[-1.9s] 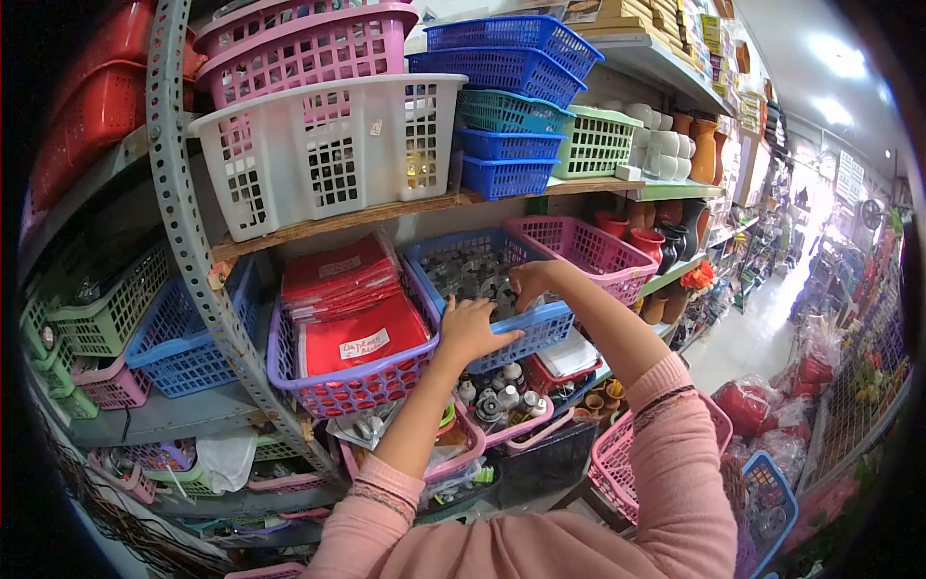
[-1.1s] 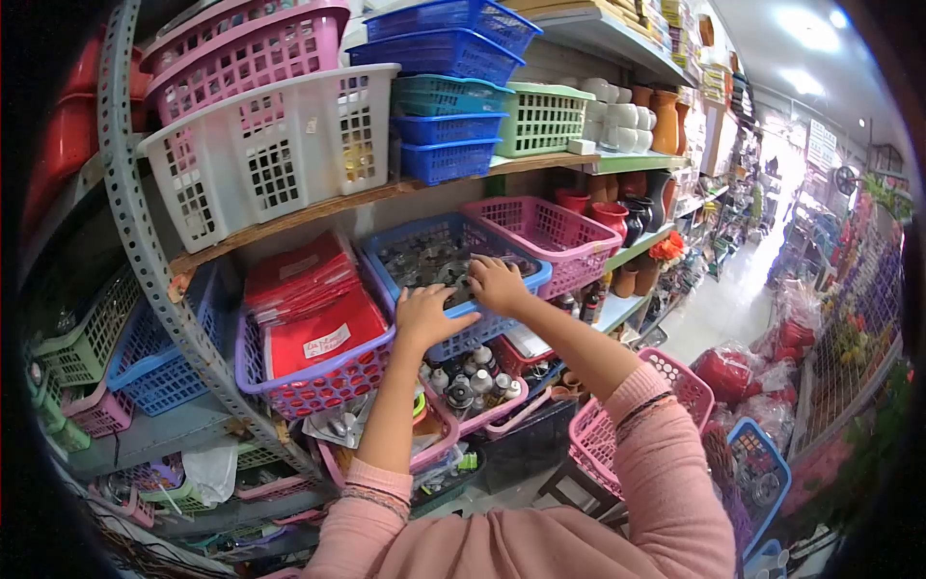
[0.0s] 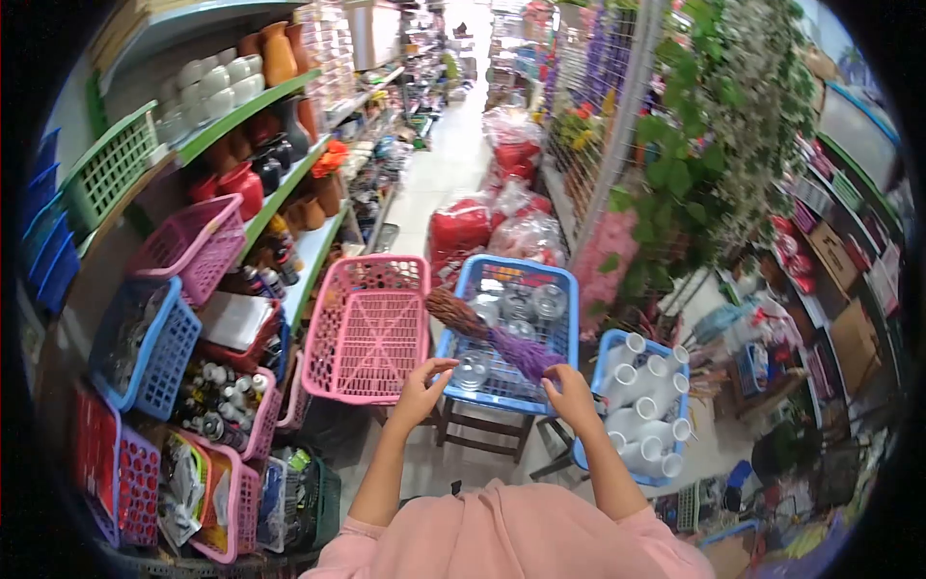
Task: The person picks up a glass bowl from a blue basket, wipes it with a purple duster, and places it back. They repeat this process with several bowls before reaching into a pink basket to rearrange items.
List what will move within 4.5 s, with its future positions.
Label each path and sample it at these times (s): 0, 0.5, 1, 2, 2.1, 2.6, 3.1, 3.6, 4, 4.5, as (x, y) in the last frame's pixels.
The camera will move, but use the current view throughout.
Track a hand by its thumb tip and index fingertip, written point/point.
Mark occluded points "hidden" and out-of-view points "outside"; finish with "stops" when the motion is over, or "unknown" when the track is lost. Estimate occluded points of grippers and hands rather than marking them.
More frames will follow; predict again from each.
purple and brown feather duster: (496, 337) (521, 314) (620, 357) (569, 360) (547, 369) (545, 366) (530, 358) (521, 333) (517, 368) (535, 370)
clear glass bowl: hidden (537, 388) (537, 389) (526, 339) (507, 332) (505, 328) (491, 329) (475, 316) (472, 341) (481, 347)
left hand: (450, 374)/(455, 365) (519, 387)/(511, 377) (547, 404)/(519, 372) (501, 333)/(524, 332) (479, 328)/(512, 322) (474, 325)/(506, 321) (473, 323)/(488, 318) (468, 317)/(473, 307) (476, 352)/(480, 331) (485, 362)/(494, 334)
right hand: (545, 384)/(549, 372) (573, 388)/(576, 378) (622, 438)/(623, 432) (607, 426)/(608, 421) (596, 431)/(596, 429) (594, 428)/(596, 425) (573, 419)/(576, 416) (550, 404)/(555, 403) (554, 434)/(565, 431) (561, 438)/(575, 440)

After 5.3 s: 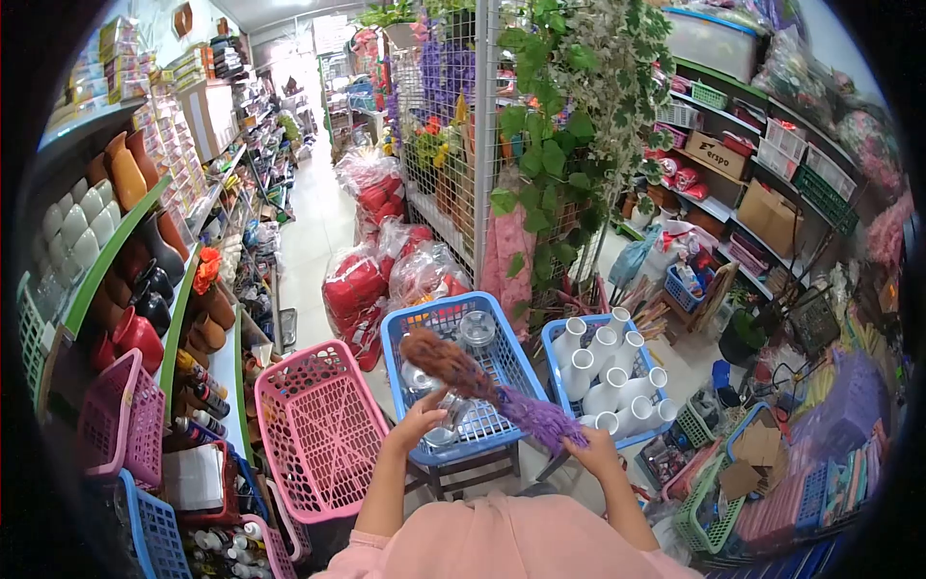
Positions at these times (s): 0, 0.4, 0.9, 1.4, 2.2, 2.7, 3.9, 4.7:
purple and brown feather duster: (496, 394) (509, 378) (510, 378) (502, 381) (493, 385) (496, 410) (446, 370) (444, 375)
clear glass bowl: (446, 407) (452, 373) (440, 371) (435, 369) (443, 376) (425, 365) (385, 411) (372, 553)
left hand: (444, 412)/(447, 388) (424, 374)/(448, 354) (411, 377)/(435, 357) (414, 370)/(435, 361) (416, 365)/(447, 360) (398, 361)/(433, 355) (409, 433)/(364, 412) (407, 555)/(333, 549)
right hand: (561, 442)/(570, 436) (557, 437)/(563, 434) (551, 440)/(555, 439) (546, 444)/(550, 441) (546, 443)/(558, 442) (558, 451)/(572, 447) (498, 407)/(515, 379) (408, 566)/(352, 528)

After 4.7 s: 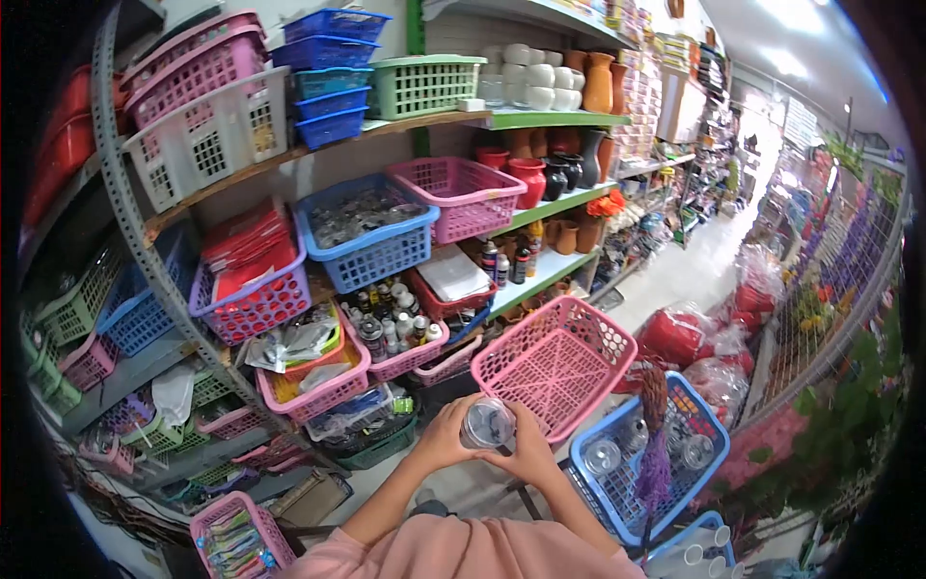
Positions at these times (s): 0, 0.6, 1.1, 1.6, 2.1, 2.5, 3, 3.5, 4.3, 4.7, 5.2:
purple and brown feather duster: (654, 434) (654, 434) (654, 434) (654, 434) (654, 434) (654, 434) (654, 434) (654, 434) (732, 468) (726, 476) (722, 469)
clear glass bowl: (488, 424) (389, 302) (379, 188) (386, 202) (387, 209) hidden hidden hidden hidden hidden hidden
left hand: (491, 454)/(481, 393) (360, 320)/(347, 283) (360, 243)/(347, 232) (360, 246)/(346, 235) (359, 245)/(346, 235) (357, 244)/(345, 233) (407, 285)/(407, 266) (606, 475)/(614, 464) (667, 448)/(675, 438) (671, 448)/(684, 426) (666, 455)/(686, 423)
right hand: (482, 455)/(509, 404) (379, 327)/(404, 285) (367, 204)/(393, 169) (382, 215)/(395, 184) (381, 207)/(401, 206) (383, 203)/(390, 204) (520, 360)/(523, 360) (645, 521)/(665, 515) (664, 515)/(655, 521) stops

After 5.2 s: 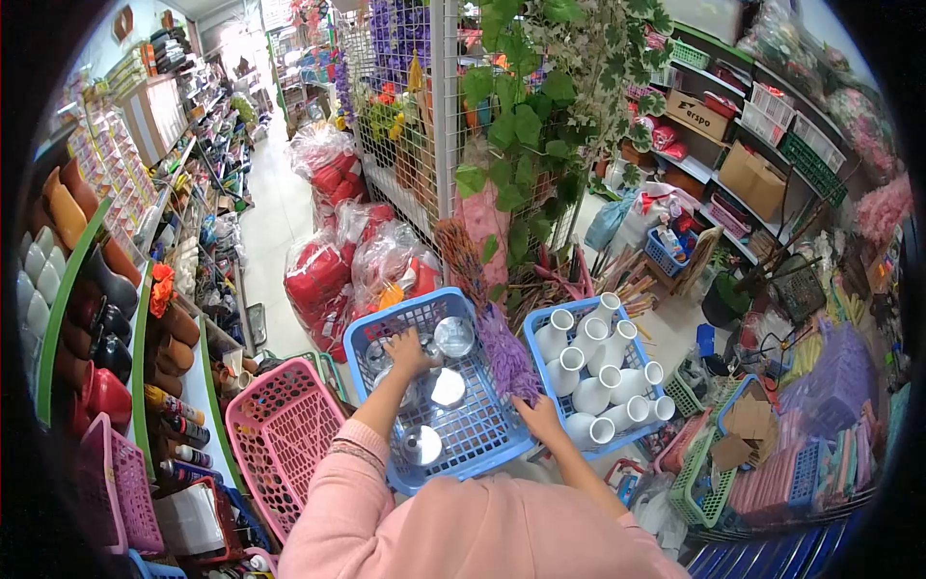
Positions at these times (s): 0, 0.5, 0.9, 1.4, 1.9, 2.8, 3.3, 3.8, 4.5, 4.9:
purple and brown feather duster: (489, 318) (489, 315) (489, 314) (485, 318) (437, 376) (453, 377) (489, 359) (456, 373) (447, 397) (446, 385)
clear glass bowl: (422, 352) (426, 361) (424, 341) (400, 362) (379, 377) (394, 378) (408, 380) (398, 391) (399, 408) (397, 401)
left hand: (438, 364)/(411, 329) (438, 384)/(423, 341) (437, 362)/(412, 319) (375, 379)/(398, 349) (407, 393)/(350, 343) (370, 390)/(389, 349) (375, 385)/(401, 357) (411, 399)/(388, 362) (420, 420)/(401, 378) (417, 411)/(398, 374)
right hand: (512, 399)/(515, 401) (512, 398)/(515, 401) (512, 399)/(515, 403) (517, 400)/(517, 410) (515, 434)/(518, 425) (514, 444)/(519, 437) (538, 425)/(544, 420) (530, 428)/(533, 421) (534, 433)/(535, 425) (535, 421)/(539, 412)

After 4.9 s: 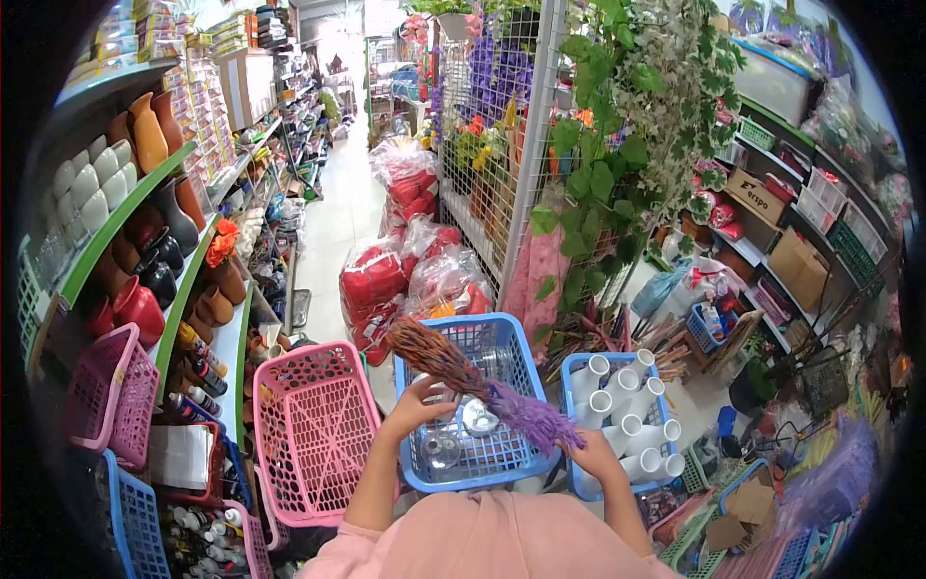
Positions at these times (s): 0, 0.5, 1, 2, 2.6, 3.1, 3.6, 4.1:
purple and brown feather duster: (488, 391) (478, 393) (482, 379) (464, 389) (455, 391) (455, 402) stops
clear glass bowl: (437, 397) (438, 399) (430, 374) (435, 392) (410, 415) (374, 524) (353, 564) outside
left hand: (454, 408)/(444, 374) (456, 406)/(436, 361) (407, 369)/(426, 353) (402, 378)/(447, 373) (375, 429)/(417, 410) (354, 550)/(379, 513) (384, 568)/(325, 556) outside
right hand: (557, 445)/(562, 439) (552, 436)/(554, 434) (539, 438)/(542, 441) (526, 448)/(536, 443) (527, 448)/(534, 442) (518, 449)/(529, 411) (399, 562)/(369, 530) outside/(163, 576)

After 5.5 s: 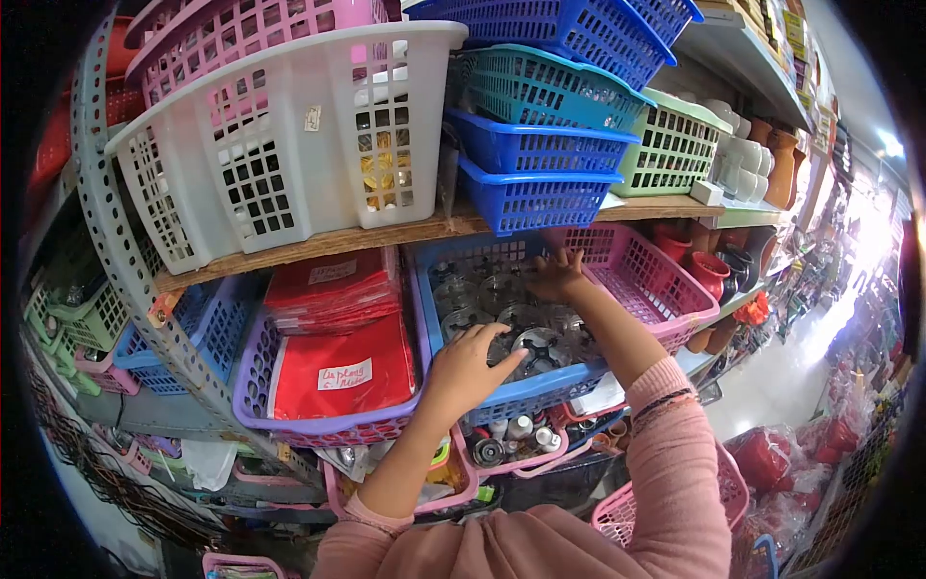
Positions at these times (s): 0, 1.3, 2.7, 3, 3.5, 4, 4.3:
left hand: (521, 353)/(503, 329) (522, 354)/(503, 331) (520, 353)/(503, 330) (520, 353)/(503, 333) (518, 354)/(504, 335) (566, 392)/(572, 381) (675, 565)/(682, 558)
right hand: (528, 289)/(528, 272) (530, 295)/(538, 255) (534, 290)/(538, 254) (538, 292)/(548, 251) (542, 292)/(554, 275) (654, 506)/(659, 492) outside

